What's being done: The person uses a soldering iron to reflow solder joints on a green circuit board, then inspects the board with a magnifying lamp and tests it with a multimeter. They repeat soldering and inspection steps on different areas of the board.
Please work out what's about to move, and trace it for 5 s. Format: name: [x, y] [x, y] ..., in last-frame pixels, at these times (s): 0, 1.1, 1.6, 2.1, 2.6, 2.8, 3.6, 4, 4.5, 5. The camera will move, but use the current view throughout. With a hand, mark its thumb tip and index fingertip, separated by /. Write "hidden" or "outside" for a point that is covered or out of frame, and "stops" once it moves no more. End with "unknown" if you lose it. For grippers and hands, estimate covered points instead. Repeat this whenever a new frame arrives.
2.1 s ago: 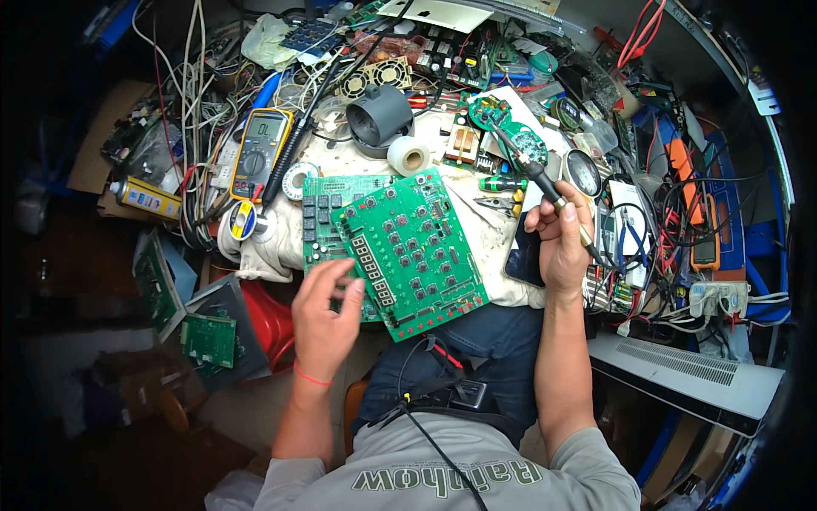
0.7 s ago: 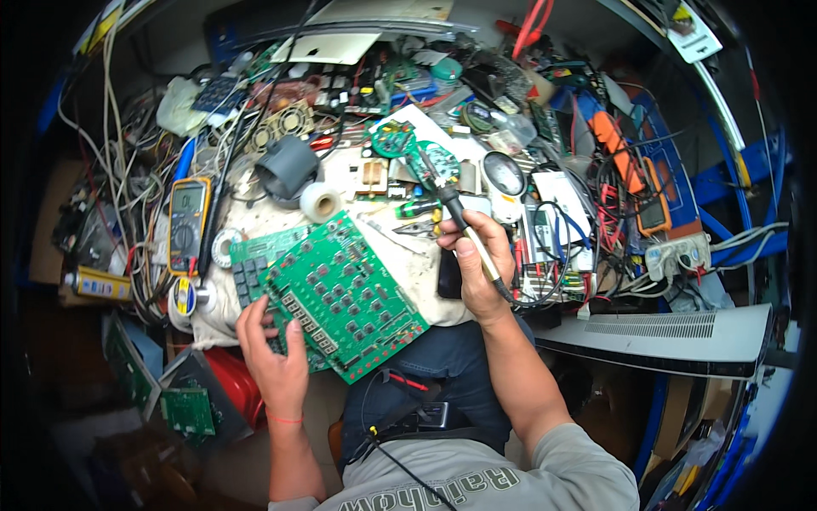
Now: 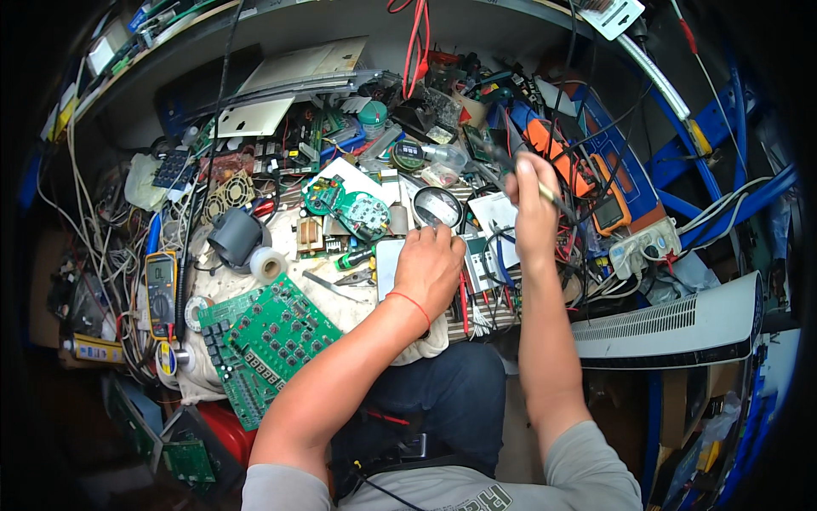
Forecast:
soldering iron with black and cream handle: [526, 181] [443, 112] stops
green circuit board with buttons and digit display: [288, 339] [288, 339] [292, 352] [294, 351] [275, 350] [260, 354] [253, 350] stops
white handheld magnifying glass: [438, 208] [436, 208] [434, 207] [447, 191] [467, 172] [418, 196] [257, 380] [288, 336] [296, 343] [291, 338]
left hand: [451, 274]/[451, 245] [235, 403]/[220, 388] [282, 385]/[248, 361] [278, 363]/[248, 338] [258, 372]/[227, 340] [245, 384]/[215, 348] [236, 400]/[205, 366] [234, 399]/[203, 368] [231, 399]/[204, 369] [229, 406]/[198, 375]
right hand: [525, 162]/[511, 158] [439, 228]/[454, 205] [453, 266]/[443, 218] [484, 220]/[480, 198] [519, 229]/[496, 203] [498, 215]/[455, 205] [351, 366]/[346, 317] [319, 410]/[270, 301] [338, 409]/[284, 315] [329, 388]/[285, 315]

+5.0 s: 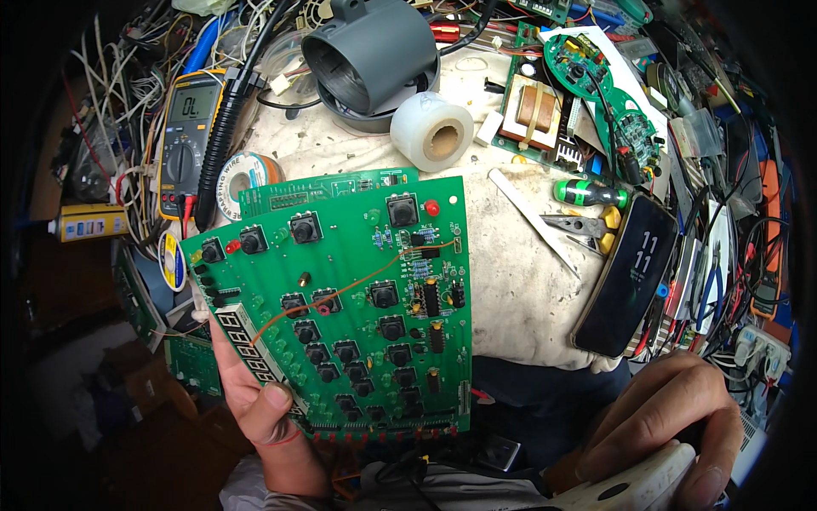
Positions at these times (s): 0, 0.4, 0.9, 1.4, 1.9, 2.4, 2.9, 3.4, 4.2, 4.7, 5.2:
white handheld magnifying glass: [606, 496] [607, 494] [613, 494] [616, 494] [617, 493] [617, 489] stops
left hand: [274, 389]/[224, 291] [271, 406]/[223, 290] [264, 396]/[229, 281] [262, 388]/[239, 274] [268, 384]/[242, 272] [276, 369]/[237, 273] [280, 369]/[234, 277] [281, 374]/[232, 276] [281, 375]/[227, 281] [281, 385]/[222, 288] [283, 391]/[219, 293]
right hand: outside outside outside outside outside/[686, 498] outside/[676, 509] unknown

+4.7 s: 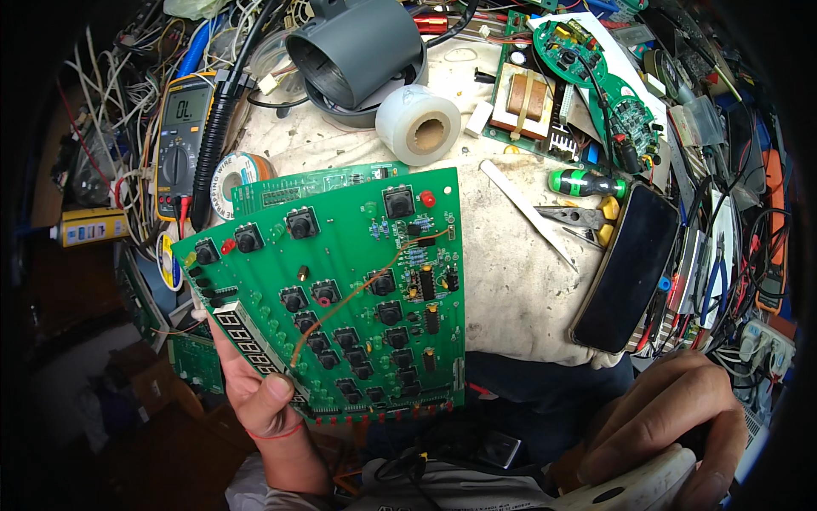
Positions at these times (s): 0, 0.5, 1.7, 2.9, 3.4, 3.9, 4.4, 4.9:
green circuit board with buttons and digit display: [349, 310] [350, 312] [353, 309] [582, 282] [585, 264] [581, 265] [594, 251] [601, 255]
white handheld magnifying glass: [606, 497] [606, 494] [614, 504] [714, 144] [692, 143] [691, 147] [595, 286] [460, 389]
left hand: [276, 382]/[219, 287] [278, 388]/[216, 292] [284, 407]/[224, 297] [638, 404]/[672, 330] [625, 406]/[657, 365] [623, 412]/[643, 379] [617, 427]/[638, 392] [630, 438]/[659, 399]

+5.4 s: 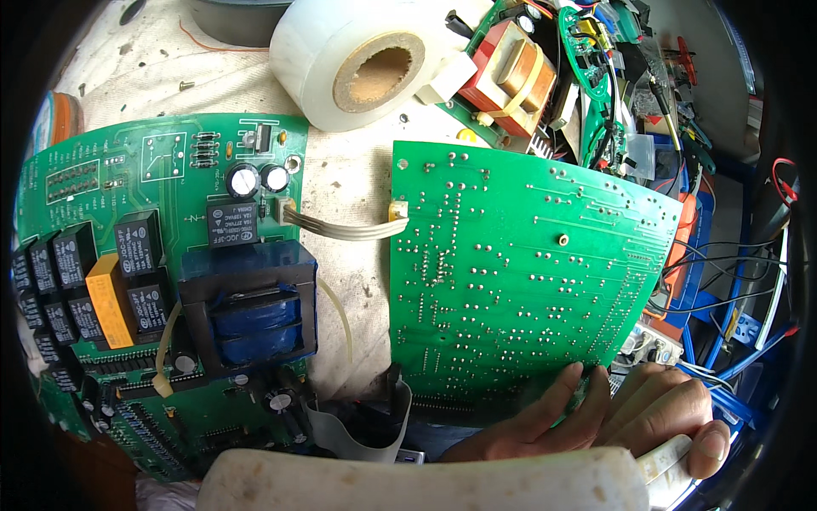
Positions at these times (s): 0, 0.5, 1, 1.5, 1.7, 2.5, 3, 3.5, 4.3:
green circuit board with buttons and digit display: [517, 281] [514, 280] [528, 285] [302, 405] [278, 386] [210, 344] [207, 339] [204, 335] [200, 334]
white handheld magnifying glass: [421, 485] [423, 496] [468, 505] [630, 262] [611, 245] outside outside outside outside
left hand: [579, 442]/[610, 406] [580, 443]/[618, 405] [527, 493]/[580, 457] outside outside/[123, 459] [227, 502]/[112, 386] [218, 494]/[111, 393] [213, 493]/[112, 392] [210, 489]/[112, 386]
right hand: [632, 510]/[643, 448] outside/[678, 428] outside/[703, 442] [691, 425]/[707, 317] [693, 421]/[700, 310] outside/[643, 483] outside/[678, 491] outside/[685, 494] [646, 500]/[690, 487]

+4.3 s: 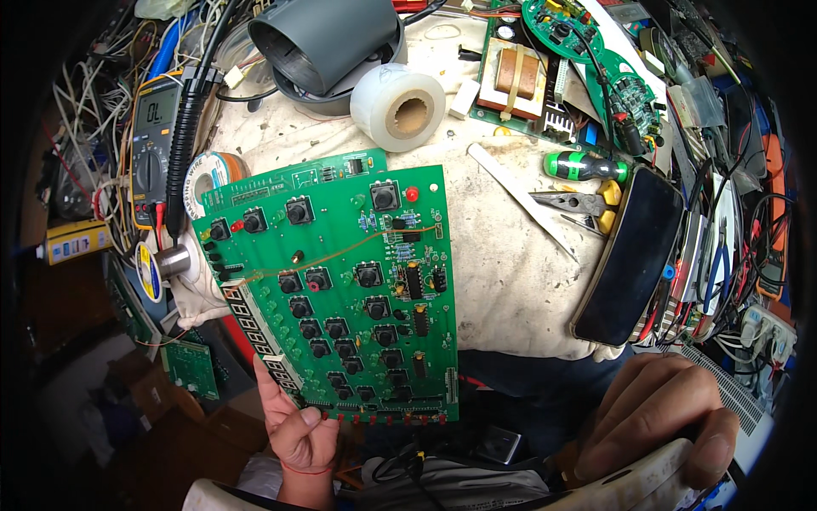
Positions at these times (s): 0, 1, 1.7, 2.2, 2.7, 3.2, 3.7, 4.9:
white handheld magnifying glass: [574, 500] [580, 498] [577, 496] [583, 498] [581, 499] [582, 498] [590, 500] [606, 499]
right hand: [664, 484]/[698, 461] [698, 466]/[696, 447] [668, 478]/[698, 447] [652, 489]/[689, 462] outside/[691, 476] outside/[700, 473] outside/[694, 480] outside/[694, 488]

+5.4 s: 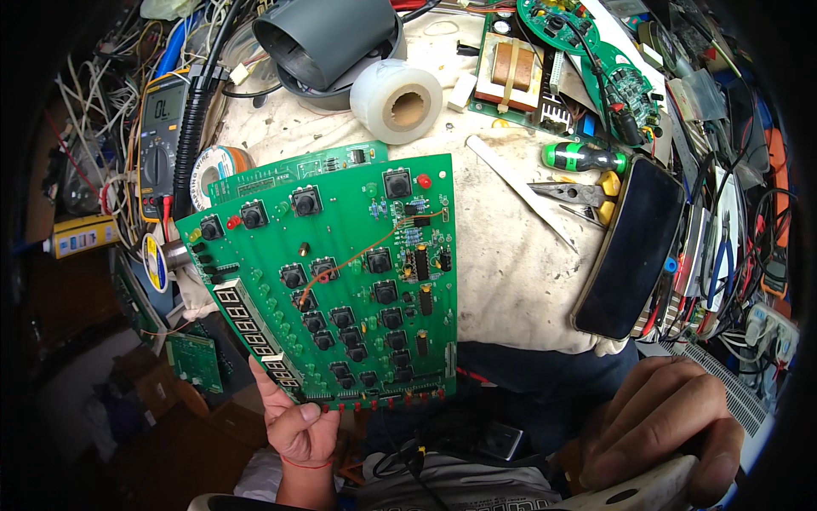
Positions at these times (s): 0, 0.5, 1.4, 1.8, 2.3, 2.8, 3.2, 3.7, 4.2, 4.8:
green circuit board with buttons and digit display: [342, 288] [339, 283] [447, 338] [554, 289] [579, 257] [580, 190] [589, 257] [596, 260] [591, 259] [587, 256]
white handheld magnifying glass: [606, 500] [441, 484] [685, 225] [736, 221] [750, 208] [564, 325] [450, 392] [440, 410] [443, 412] [447, 425]
right hand: outside/[698, 481] [668, 478]/[721, 424] [728, 366]/[737, 283] [758, 367]/[766, 289] [773, 371]/[785, 282] [667, 500]/[744, 344] [557, 431]/[617, 412] [582, 451]/[642, 418] [611, 456]/[672, 413] [663, 459]/[654, 418]

